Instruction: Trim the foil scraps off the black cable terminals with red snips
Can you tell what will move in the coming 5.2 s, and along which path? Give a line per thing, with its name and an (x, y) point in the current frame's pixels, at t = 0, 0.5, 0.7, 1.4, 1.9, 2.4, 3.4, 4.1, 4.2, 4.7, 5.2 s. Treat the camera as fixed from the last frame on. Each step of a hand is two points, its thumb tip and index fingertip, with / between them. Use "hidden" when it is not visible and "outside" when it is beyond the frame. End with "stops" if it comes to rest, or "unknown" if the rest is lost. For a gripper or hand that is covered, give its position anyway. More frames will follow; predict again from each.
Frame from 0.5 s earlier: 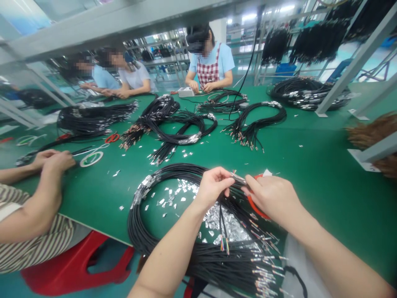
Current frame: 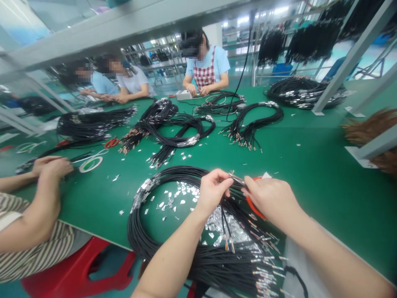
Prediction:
red-handled snips: (249, 193) (251, 191) (277, 174) (310, 172) (306, 176) (302, 179) (279, 181) (284, 180) (298, 176) (284, 181) (277, 167)
looped bundle of black cables: (198, 227) (199, 228) (200, 229) (202, 224) (202, 224) (200, 224) (200, 219) (203, 220) (205, 222) (207, 231) (199, 224)
left hand: (233, 179)/(229, 180) (232, 177)/(228, 178) (235, 177)/(232, 178) (230, 215)/(247, 189) (238, 208)/(247, 199) (253, 195)/(249, 190) (177, 173)/(184, 172) (224, 174)/(222, 174) (252, 190)/(251, 191) (247, 177)/(245, 174) (265, 210)/(259, 204)
right hand: (247, 185)/(254, 190) (247, 181)/(251, 185) (267, 167)/(269, 168) (296, 162)/(295, 158) (295, 166)/(295, 166) (292, 169)/(290, 169) (269, 176)/(274, 174) (273, 174)/(273, 175) (283, 168)/(281, 162) (267, 182)/(263, 169) (263, 166)/(270, 160)

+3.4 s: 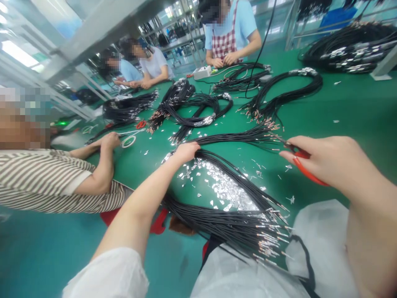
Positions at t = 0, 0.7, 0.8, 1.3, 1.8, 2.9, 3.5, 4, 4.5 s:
red-handled snips: (298, 157) (304, 156) (321, 150) (301, 153) (298, 142) (275, 155) (272, 155) (272, 156) (274, 162)
left hand: (194, 150)/(200, 150) (238, 150)/(236, 151) (266, 166)/(265, 167) (260, 150)/(258, 149) (277, 186)/(272, 181) (259, 160)/(255, 165) (257, 159)/(252, 162) (256, 158)/(253, 164) (252, 157)/(249, 158)
right hand: (286, 152)/(294, 150) (290, 148)/(292, 150) (303, 141)/(302, 135) (281, 154)/(278, 141) (280, 140)/(289, 134) (257, 153)/(265, 147) (256, 152)/(263, 146) (257, 151)/(265, 148) (256, 158)/(262, 154)

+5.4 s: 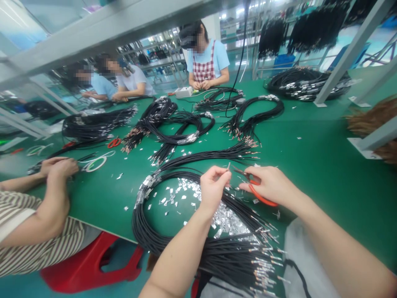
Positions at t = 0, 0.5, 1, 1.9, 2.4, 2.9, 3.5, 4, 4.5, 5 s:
red-handled snips: (253, 185) (251, 179) (253, 192) (260, 182) (258, 183) (253, 188) (252, 177) (249, 185) (263, 188) (258, 215)
left hand: (231, 172)/(228, 174) (239, 191)/(234, 194) (242, 195)/(241, 198) (245, 182)/(243, 188) (238, 174)/(234, 176) (238, 176)/(234, 179) (241, 180)/(237, 184) (241, 193)/(234, 196) (251, 195)/(250, 196) (228, 171)/(227, 175)
right hand: (242, 184)/(246, 179) (244, 188)/(244, 193) (256, 192)/(248, 198) (246, 175)/(251, 175) (244, 179)/(248, 176) (241, 185)/(247, 182) (248, 180)/(241, 183) (246, 193)/(243, 198) (251, 197)/(255, 186) (242, 215)/(248, 204)

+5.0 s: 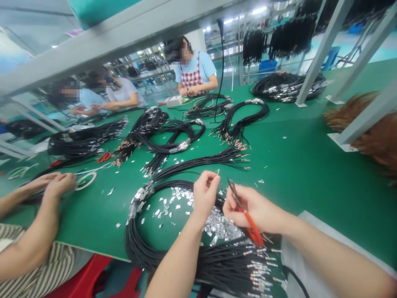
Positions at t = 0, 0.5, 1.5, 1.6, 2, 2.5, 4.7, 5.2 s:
red-handled snips: (246, 216) (231, 200) (237, 194) (235, 195) (237, 191) (241, 205) (265, 216) hidden
looped bundle of black cables: (192, 228) (192, 226) (194, 227) (194, 227) (195, 225) (195, 227) (207, 216) (196, 224)
left hand: (218, 176)/(217, 180) (224, 182)/(222, 183) (220, 177)/(220, 173) (222, 179)/(222, 178) (222, 177)/(222, 183) (213, 174)/(215, 181) (141, 262)/(147, 251) (124, 247)/(119, 245)
right hand: (231, 219)/(235, 207) (217, 196)/(226, 190) (221, 192)/(234, 187) (220, 194)/(233, 188) (223, 189)/(233, 184) (220, 201)/(223, 207) (238, 208)/(240, 201) unknown

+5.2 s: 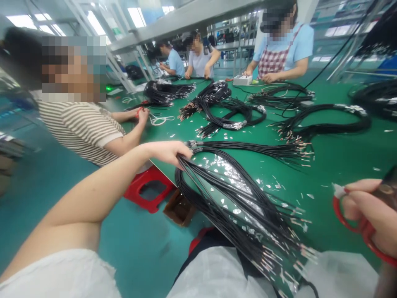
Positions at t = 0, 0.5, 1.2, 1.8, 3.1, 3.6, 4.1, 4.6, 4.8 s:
red-handled snips: hidden hidden outside (371, 183) (290, 175) (292, 175) (282, 187) (293, 186) (297, 184)
looped bundle of black cables: (236, 190) (232, 187) (222, 191) (229, 195) (228, 186) stops
left hand: (185, 172)/(182, 170) (197, 168)/(194, 167) (189, 182)/(198, 175) (279, 179)/(271, 182) (281, 176)/(275, 179) (280, 174)/(273, 176) (273, 169)/(267, 169) (270, 164)/(264, 166) (277, 175)/(272, 175)

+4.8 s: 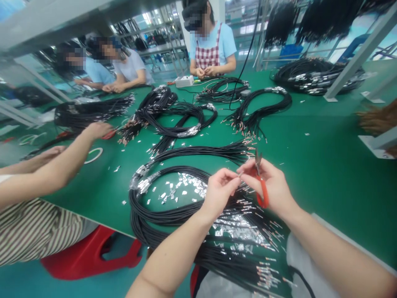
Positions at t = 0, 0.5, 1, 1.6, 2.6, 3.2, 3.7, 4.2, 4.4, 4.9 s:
red-handled snips: (261, 182) (263, 183) (258, 187) (252, 191) (254, 195) (262, 194) (287, 164) (277, 161) (274, 165) (273, 168)
left hand: (241, 177)/(237, 178) (246, 182)/(242, 187) (241, 179)/(236, 181) (238, 179)/(237, 180) (226, 167)/(224, 173) (220, 166)/(221, 171) (240, 186)/(236, 164) (223, 174)/(221, 163) (219, 175)/(222, 172) (213, 162)/(208, 166)
right hand: (240, 174)/(245, 170) (241, 175)/(248, 173) (241, 177)/(246, 175) (234, 184)/(241, 177) (233, 191)/(243, 196) (247, 178)/(248, 195) (269, 156)/(274, 156) (263, 160)/(268, 152) (259, 164)/(265, 156) (258, 169)/(263, 159)

